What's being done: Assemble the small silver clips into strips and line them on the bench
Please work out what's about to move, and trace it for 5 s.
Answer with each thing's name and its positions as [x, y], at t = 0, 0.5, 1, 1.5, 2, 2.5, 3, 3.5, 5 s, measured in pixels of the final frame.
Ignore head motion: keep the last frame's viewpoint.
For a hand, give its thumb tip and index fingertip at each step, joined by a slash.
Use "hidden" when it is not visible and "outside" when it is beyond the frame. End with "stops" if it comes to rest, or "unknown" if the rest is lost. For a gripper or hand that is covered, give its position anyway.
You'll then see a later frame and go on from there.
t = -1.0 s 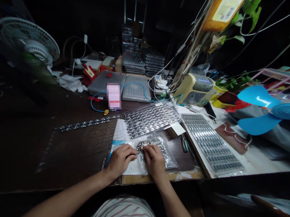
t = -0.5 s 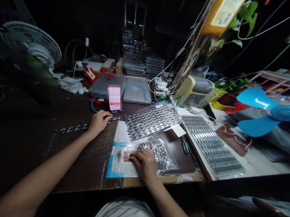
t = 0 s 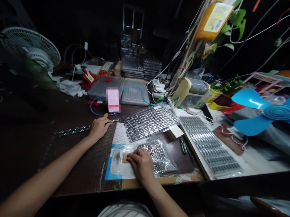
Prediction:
small silver clip: hidden [126, 118] [123, 132] [129, 157] [130, 157] [127, 155] [129, 154] [135, 159] hidden
left hand: [111, 123]/[112, 123] [127, 118]/[127, 118] [120, 133]/[124, 131] [128, 156]/[130, 155] [129, 157]/[131, 157] [127, 154]/[129, 153] [128, 152]/[130, 152] [134, 158]/[136, 157] [121, 118]/[122, 119]
right hand: [128, 157]/[127, 156] [143, 153]/[142, 152] [146, 153]/[143, 152] [145, 154]/[142, 153] [145, 153]/[142, 153] [130, 156]/[131, 157] [141, 156]/[140, 150] [146, 152]/[143, 152] [128, 158]/[126, 157]

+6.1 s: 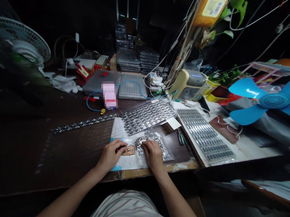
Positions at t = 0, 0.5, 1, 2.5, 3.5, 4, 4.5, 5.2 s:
small silver clip: [126, 147] [129, 149] [126, 146] [134, 150] hidden hidden hidden hidden
small silver clip: hidden hidden hidden hidden hidden hidden [123, 132] [129, 149]
left hand: [126, 146]/[128, 145] [128, 150]/[131, 148] [125, 145]/[127, 144] [133, 151]/[136, 151] [118, 115]/[119, 116] [124, 111]/[124, 112] [121, 132]/[125, 131] [128, 150]/[130, 148]
right hand: [144, 144]/[142, 143] [146, 144]/[141, 141] [127, 149]/[126, 148] [147, 144]/[142, 141] [128, 150]/[127, 149] [136, 148]/[134, 141] [144, 144]/[142, 145] [146, 144]/[141, 141]

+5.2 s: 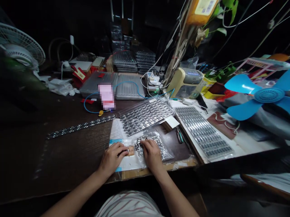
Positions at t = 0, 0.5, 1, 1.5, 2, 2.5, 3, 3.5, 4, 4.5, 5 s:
small silver clip: [128, 150] [127, 148] [126, 149] [133, 150] [133, 151] [96, 126] hidden hidden hidden hidden hidden
small silver clip: hidden hidden hidden hidden hidden hidden hidden [119, 122] [126, 149] [128, 150] [125, 147]
left hand: [127, 151]/[129, 149] [125, 148]/[128, 148] [124, 147]/[127, 146] [133, 150]/[135, 149] [133, 151]/[135, 151] [104, 122]/[104, 123] [119, 116]/[119, 117] [118, 122]/[122, 122] [125, 149]/[128, 147] [127, 150]/[130, 149] [123, 146]/[126, 145]
right hand: [144, 144]/[140, 142] [136, 147]/[134, 147] [134, 148]/[133, 142] [144, 146]/[141, 146] [145, 146]/[141, 145] [132, 149]/[130, 149] [127, 151]/[125, 150] [142, 147]/[140, 146] [142, 145]/[140, 144] [142, 144]/[140, 145] [127, 151]/[128, 150]

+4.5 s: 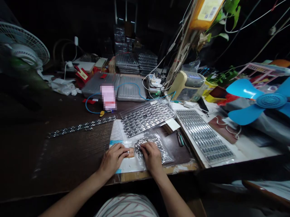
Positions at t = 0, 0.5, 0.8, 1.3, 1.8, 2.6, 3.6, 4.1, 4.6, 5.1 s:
small silver clip: [128, 152] [126, 149] [126, 149] [133, 151] [133, 152] [91, 128] hidden hidden hidden hidden
small silver clip: hidden hidden hidden hidden hidden hidden [123, 139] [128, 151] [129, 152] [126, 149]
left hand: [128, 152]/[130, 151] [124, 148]/[127, 147] [124, 148]/[127, 146] [132, 151]/[135, 149] [133, 153]/[136, 152] [95, 126]/[96, 126] [121, 139]/[125, 138] [129, 152]/[130, 151] [128, 152]/[130, 152] [125, 148]/[127, 148]
right hand: [143, 146]/[140, 147] [127, 152]/[128, 152] [133, 150]/[132, 144] [144, 146]/[142, 147] [146, 146]/[141, 142] [127, 152]/[126, 152] [142, 146]/[140, 146] [145, 146]/[141, 145] [141, 147]/[139, 147] [133, 150]/[131, 145]

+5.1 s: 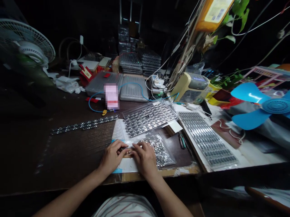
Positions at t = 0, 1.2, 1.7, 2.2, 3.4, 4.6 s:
small silver clip: [127, 149] [135, 153] hidden hidden hidden hidden
left hand: [127, 148]/[128, 148] [135, 153]/[136, 153] [114, 124]/[115, 124] [114, 120]/[115, 120] [129, 151]/[131, 150] [126, 148]/[129, 148]
right hand: [134, 150]/[133, 145] [144, 149]/[143, 150] [135, 151]/[134, 151] [128, 152]/[127, 151] [147, 149]/[143, 149] [140, 153]/[141, 143]

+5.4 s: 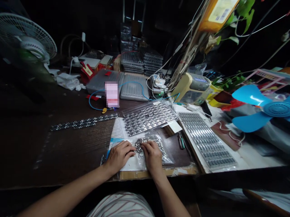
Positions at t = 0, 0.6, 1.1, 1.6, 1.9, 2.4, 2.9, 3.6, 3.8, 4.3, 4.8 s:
small silver clip: [135, 151] [133, 149] [94, 124] hidden hidden hidden hidden hidden hidden hidden hidden
small silver clip: hidden hidden hidden hidden hidden [123, 115] [127, 149] [129, 150] [126, 147] [126, 147] [133, 150]
left hand: [134, 152]/[136, 151] [130, 145]/[133, 144] [100, 122]/[100, 121] [98, 121]/[98, 121] [110, 117]/[111, 117] [121, 116]/[122, 115] [127, 149]/[129, 148] [128, 150]/[130, 150] [125, 147]/[127, 146] [125, 146]/[126, 145] [132, 150]/[134, 149]
right hand: [144, 145]/[141, 144] [137, 148]/[137, 149] [127, 151]/[126, 150] [140, 148]/[139, 143] [143, 146]/[140, 146] [147, 148]/[142, 144] [145, 147]/[141, 145] [143, 146]/[140, 146] [131, 149]/[132, 149] [137, 149]/[135, 142] [142, 146]/[139, 144]

